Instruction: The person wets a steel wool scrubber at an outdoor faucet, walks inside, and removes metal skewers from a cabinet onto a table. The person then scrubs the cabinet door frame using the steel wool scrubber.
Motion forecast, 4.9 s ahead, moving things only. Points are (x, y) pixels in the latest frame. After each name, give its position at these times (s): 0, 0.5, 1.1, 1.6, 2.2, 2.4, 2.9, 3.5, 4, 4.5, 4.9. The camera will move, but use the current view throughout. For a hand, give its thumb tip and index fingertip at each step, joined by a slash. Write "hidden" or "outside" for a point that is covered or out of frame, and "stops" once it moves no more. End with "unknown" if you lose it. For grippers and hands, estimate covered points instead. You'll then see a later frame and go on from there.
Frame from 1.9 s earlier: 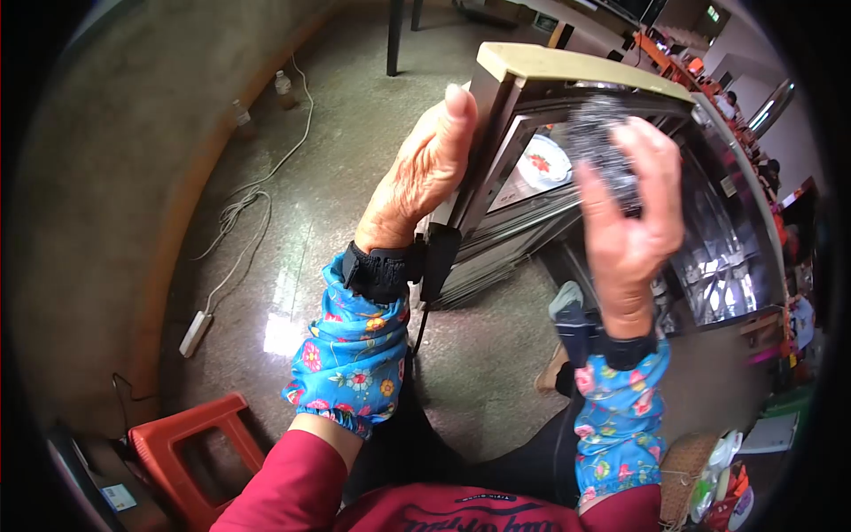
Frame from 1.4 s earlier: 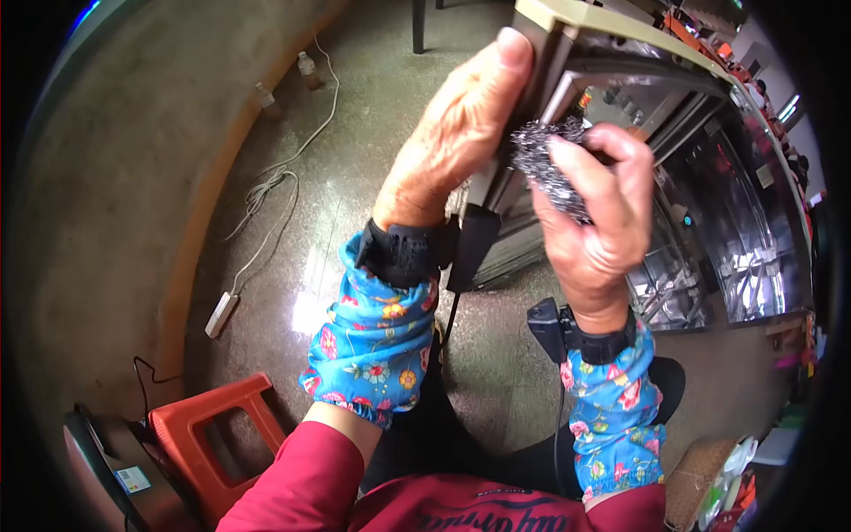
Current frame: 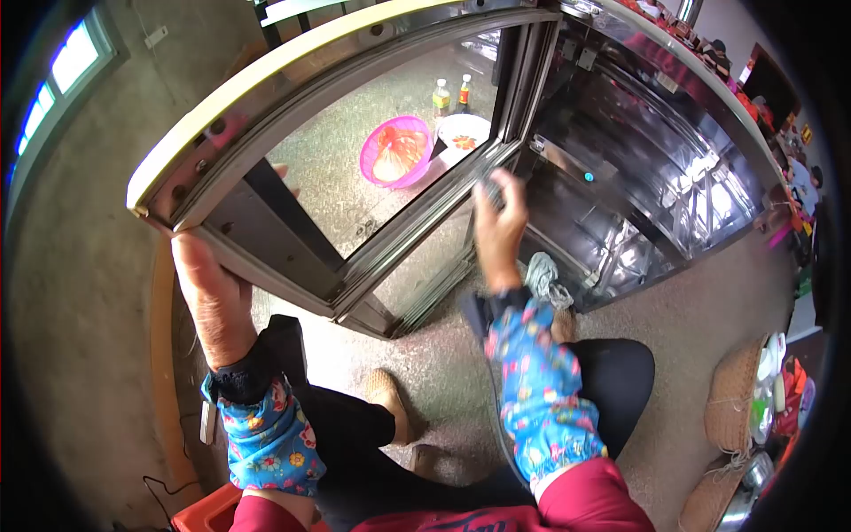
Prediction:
steel wool scrubber: (491, 192) (506, 177) (549, 109) (531, 156) (469, 199) (468, 194) (432, 221) (364, 290) (402, 260) (471, 195) (477, 188)
large metal-framed glass cabinet door: (372, 157) (386, 133) (371, 138) (383, 143) (344, 147) (341, 147) (379, 146) (366, 164) (365, 173) (379, 137) (369, 122)
left hand: (180, 236)/(229, 160) (150, 230)/(217, 154) (154, 237)/(213, 165) (162, 204)/(228, 132) (181, 235)/(213, 176) (267, 285)/(283, 233) (286, 223)/(305, 207) (274, 236)/(307, 224) (277, 231)/(304, 217) (273, 229)/(316, 217) (267, 231)/(301, 219)
right hand: (487, 182)/(498, 172) (503, 173)/(514, 160) (539, 111)/(550, 98) (521, 157)/(531, 147) (460, 200)/(473, 186) (459, 198)/(471, 182) (418, 225)/(432, 206) (375, 284)/(377, 266) (386, 272)/(394, 252) (454, 203)/(469, 191) (466, 194)/(481, 181)

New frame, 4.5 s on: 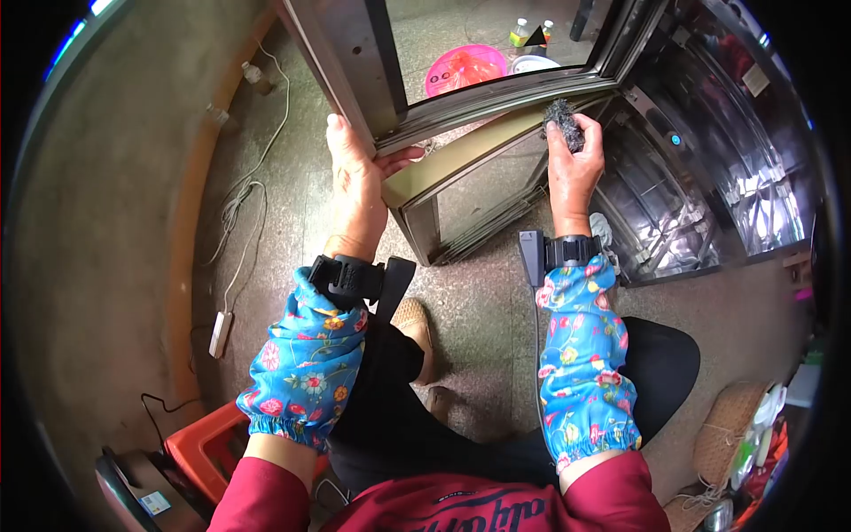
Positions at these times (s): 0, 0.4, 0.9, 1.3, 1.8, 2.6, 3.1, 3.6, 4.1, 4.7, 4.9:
steel wool scrubber: (564, 125) (569, 120) (599, 110) (617, 104) (614, 113) (606, 124) (588, 149) (595, 141) (615, 112) (575, 154) (549, 188)
large metal-framed glass cabinet door: (479, 33) (467, 18) (478, 8) (479, 6) (477, 6) (485, 14) (498, 5) (491, 2) outside (480, 3) (483, 6)
left hand: (333, 116)/(384, 114) (326, 117)/(365, 115) (378, 133)/(343, 97) (353, 110)/(349, 98) (347, 107)/(355, 100) (363, 100)/(372, 103) (373, 101)/(384, 104) (360, 112)/(370, 108) (362, 110)/(370, 113) (366, 113)/(368, 108) (370, 112)/(375, 109)
right hand: (543, 129)/(561, 120) (557, 123)/(575, 114) (588, 108)/(604, 105) (605, 103)/(619, 101) (603, 115)/(616, 110) (596, 125)/(604, 120) (586, 139)/(592, 132) (591, 141)/(593, 130) (608, 118)/(614, 111) (570, 152)/(582, 148) (547, 180)/(559, 180)

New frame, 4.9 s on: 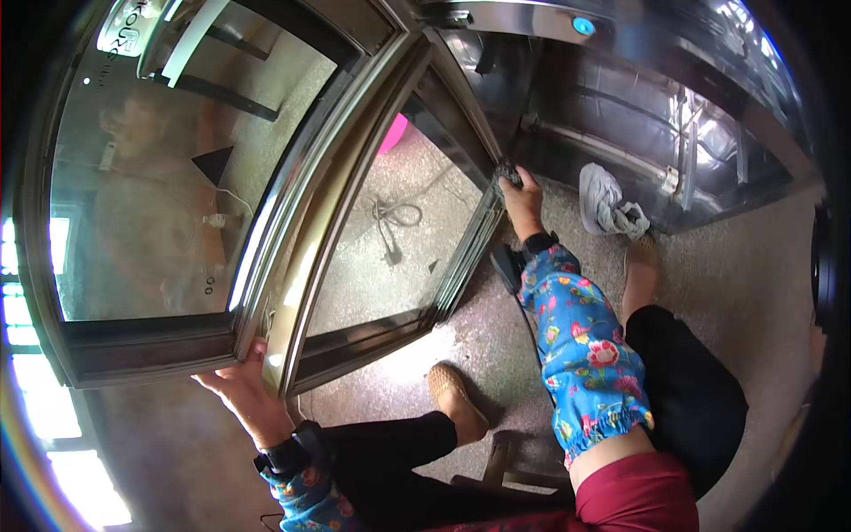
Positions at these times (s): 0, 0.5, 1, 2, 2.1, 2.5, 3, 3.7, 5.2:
steel wool scrubber: (508, 177) (511, 158) (500, 178) (435, 256) (429, 303) (441, 288) (445, 292) (445, 286) (505, 372)
large metal-framed glass cabinet door: (175, 160) (186, 168) (175, 230) (183, 377) (180, 382) (179, 373) (190, 366) (194, 370) (191, 389)
left hand: (189, 359)/(206, 327) (188, 356)/(211, 330) (190, 356)/(210, 326) (186, 373)/(206, 329) (184, 375)/(198, 334) (191, 370)/(195, 333) (189, 375)/(206, 326) (186, 374)/(209, 325) (191, 392)/(215, 346)
right hand: (499, 170)/(515, 158) (500, 161)/(507, 148) (488, 181)/(497, 169) (428, 265)/(448, 236) (423, 307)/(437, 285) (434, 290)/(443, 278) (432, 296)/(439, 285) (438, 282)/(442, 282) (460, 258)/(461, 259)

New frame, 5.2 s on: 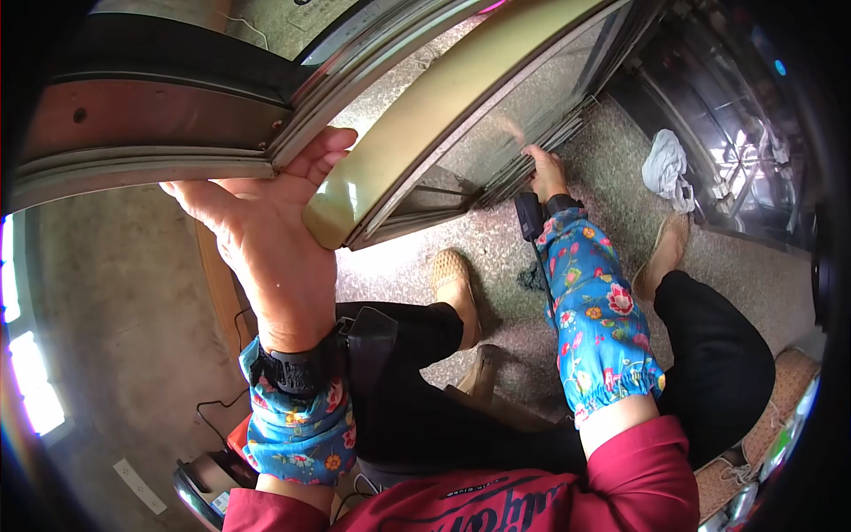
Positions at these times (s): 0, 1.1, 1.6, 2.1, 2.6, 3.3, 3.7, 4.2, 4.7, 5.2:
large metal-framed glass cabinet door: (219, 53) (333, 52) (433, 13) (352, 80) (412, 9) outside stops
bundle of metal skewers: (535, 160) (544, 146) (554, 158) (606, 131) (636, 212) (689, 266) (671, 373) (671, 467) hidden hidden
left hand: (160, 167)/(244, 93) (237, 105)/(248, 78) (215, 138)/(217, 92) (158, 269)/(280, 168) (155, 193)/(287, 104) (189, 313)/(200, 248) (461, 416)/(555, 384) (408, 379)/(493, 394) outside outside/(648, 523)
right hand: (529, 145)/(525, 147) (543, 127)/(539, 128) (563, 132)/(560, 137) (612, 107)/(609, 115) (662, 180)/(655, 187) (733, 223)/(724, 238) (760, 347)/(735, 346) outside/(566, 479) outside outside

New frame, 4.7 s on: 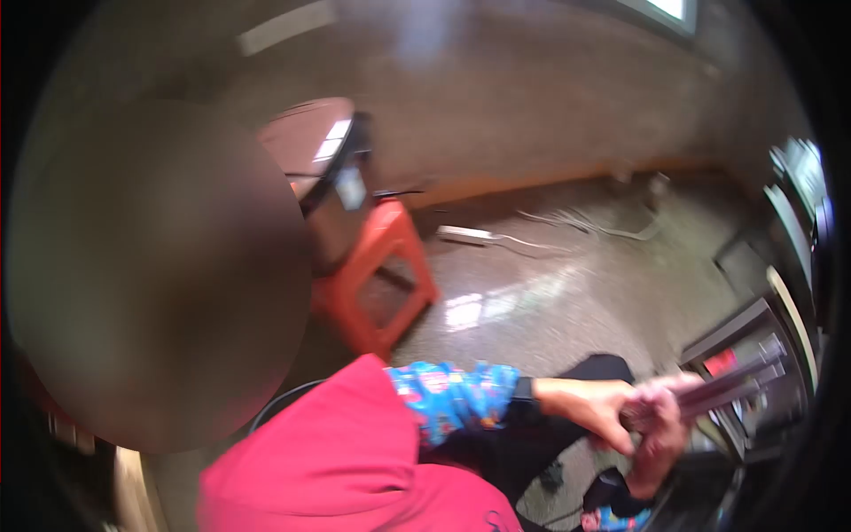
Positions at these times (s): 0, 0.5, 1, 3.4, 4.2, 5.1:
bundle of metal skewers: (705, 392) (720, 492) (721, 418) (793, 142) (799, 157) (799, 165)
left hand: (623, 455)/(635, 436) (640, 521)/(648, 511) (648, 461)/(640, 454) (780, 158)/(776, 158) (786, 162)/(788, 158) (727, 184)/(736, 170)
right hand: (664, 392)/(668, 385) (669, 489)/(671, 482) (686, 500)/(685, 480) (749, 402)/(741, 410) (752, 363)/(745, 367) (771, 330)/(761, 336)

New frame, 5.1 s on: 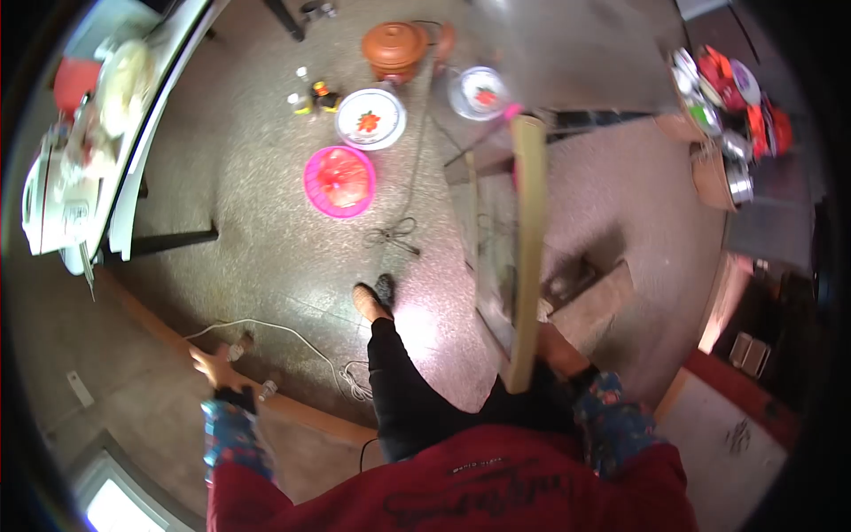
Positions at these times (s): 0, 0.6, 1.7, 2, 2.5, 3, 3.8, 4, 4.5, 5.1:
steel wool scrubber: (386, 289) (386, 289) (386, 289) (386, 289) (386, 289) (386, 289) (386, 289) (386, 289) (449, 254) (460, 256)
large metal-framed glass cabinet door: (512, 246) (512, 246) (512, 246) (497, 276) (473, 281) (478, 282) (476, 224) stops
small metal-framed glass cabinet door: hidden hidden (484, 238) (484, 238) (484, 238) (484, 238) (504, 275) (501, 261) (501, 266) (529, 238)
left hand: (220, 347)/(191, 348) (498, 375)/(474, 333) (484, 336)/(457, 335) (459, 321)/(442, 323) (466, 302)/(432, 295) (484, 295)/(458, 292) (481, 343)/(462, 323) (430, 277)/(421, 268) (454, 278)/(452, 275) (524, 289)/(517, 292)
right hand: (519, 339)/(516, 336) (571, 295)/(570, 289) (477, 211)/(477, 210) (508, 187)/(508, 185) (514, 198)/(511, 195) (497, 205)/(493, 203) (505, 230)/(500, 229) (506, 216)/(501, 214) (501, 229)/(498, 230) (542, 262)/(513, 254)

